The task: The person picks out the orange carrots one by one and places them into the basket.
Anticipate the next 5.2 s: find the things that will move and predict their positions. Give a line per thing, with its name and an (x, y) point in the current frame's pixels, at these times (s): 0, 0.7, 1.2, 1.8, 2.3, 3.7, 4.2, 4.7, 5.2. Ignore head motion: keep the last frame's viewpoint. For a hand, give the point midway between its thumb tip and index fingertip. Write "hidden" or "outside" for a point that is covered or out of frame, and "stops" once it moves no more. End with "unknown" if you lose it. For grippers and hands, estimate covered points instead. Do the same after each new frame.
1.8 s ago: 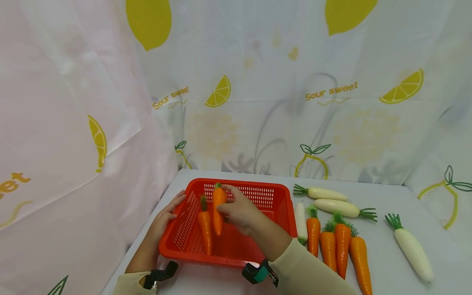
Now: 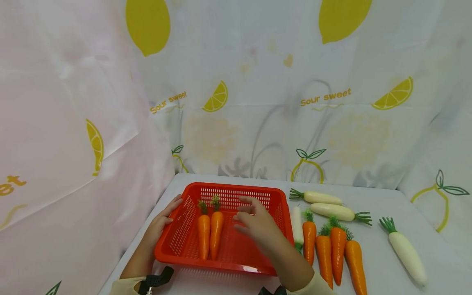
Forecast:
right hand: (233, 206) (253, 201) (268, 202) (282, 204) (294, 207) (313, 219) (321, 222) (329, 226) (337, 226)

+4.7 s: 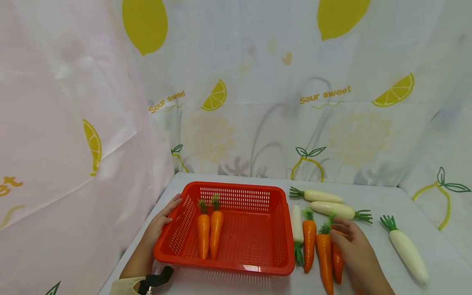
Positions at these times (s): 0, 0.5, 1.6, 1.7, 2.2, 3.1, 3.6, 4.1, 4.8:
right hand: (329, 224) (337, 225) (346, 241) (345, 243) (345, 247) (347, 250) (349, 247) (349, 247) (350, 241)

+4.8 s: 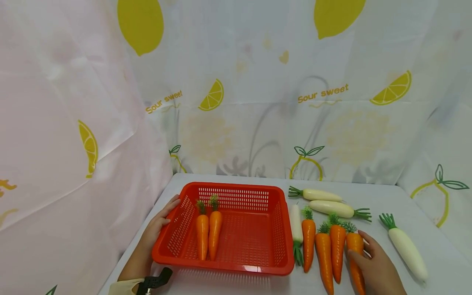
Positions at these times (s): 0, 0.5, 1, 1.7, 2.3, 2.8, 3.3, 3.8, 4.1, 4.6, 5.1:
orange carrot: (356, 260) (353, 256) (348, 253) (337, 250) (324, 253) (314, 251) (295, 245) (289, 238) (288, 235) (278, 230) (269, 228)
right hand: (350, 240) (350, 235) (347, 232) (335, 230) (317, 233) (306, 231) (289, 223) (283, 216) (282, 214) (274, 210) (265, 208)

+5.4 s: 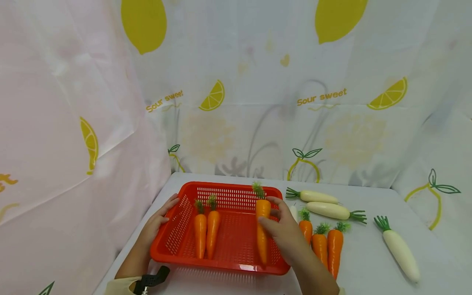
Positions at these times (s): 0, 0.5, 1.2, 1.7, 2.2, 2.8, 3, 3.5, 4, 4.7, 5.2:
orange carrot: (263, 226) (253, 223) (239, 221) (231, 218) (223, 216) (225, 221) (223, 233) stops
right hand: (258, 207) (249, 204) (234, 203) (225, 202) (218, 199) (222, 203) (223, 205) (223, 207) (227, 209) (238, 213) (246, 213)

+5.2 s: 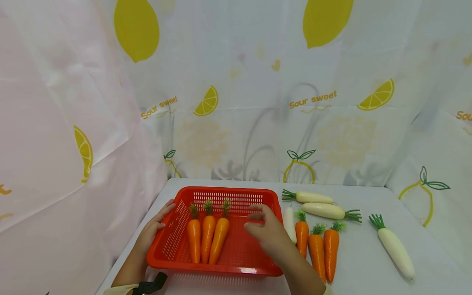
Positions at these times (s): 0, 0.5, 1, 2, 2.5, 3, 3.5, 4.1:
right hand: (242, 216) (254, 214) (271, 211) (292, 216) (301, 220) (310, 222) (317, 226) (324, 230)

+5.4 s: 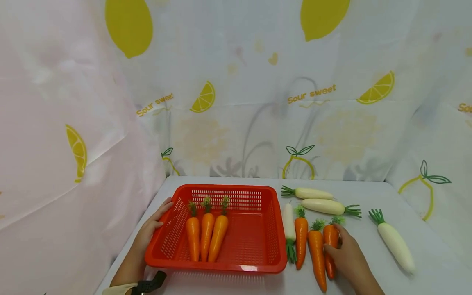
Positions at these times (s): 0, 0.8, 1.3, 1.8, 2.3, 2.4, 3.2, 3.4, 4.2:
orange carrot: (330, 248) (332, 247) (334, 244) (331, 242) (326, 240) (326, 240) (322, 239) (319, 238) (311, 237)
right hand: (326, 235) (328, 234) (332, 230) (331, 227) (329, 225) (329, 225) (325, 224) (321, 223) (312, 222)

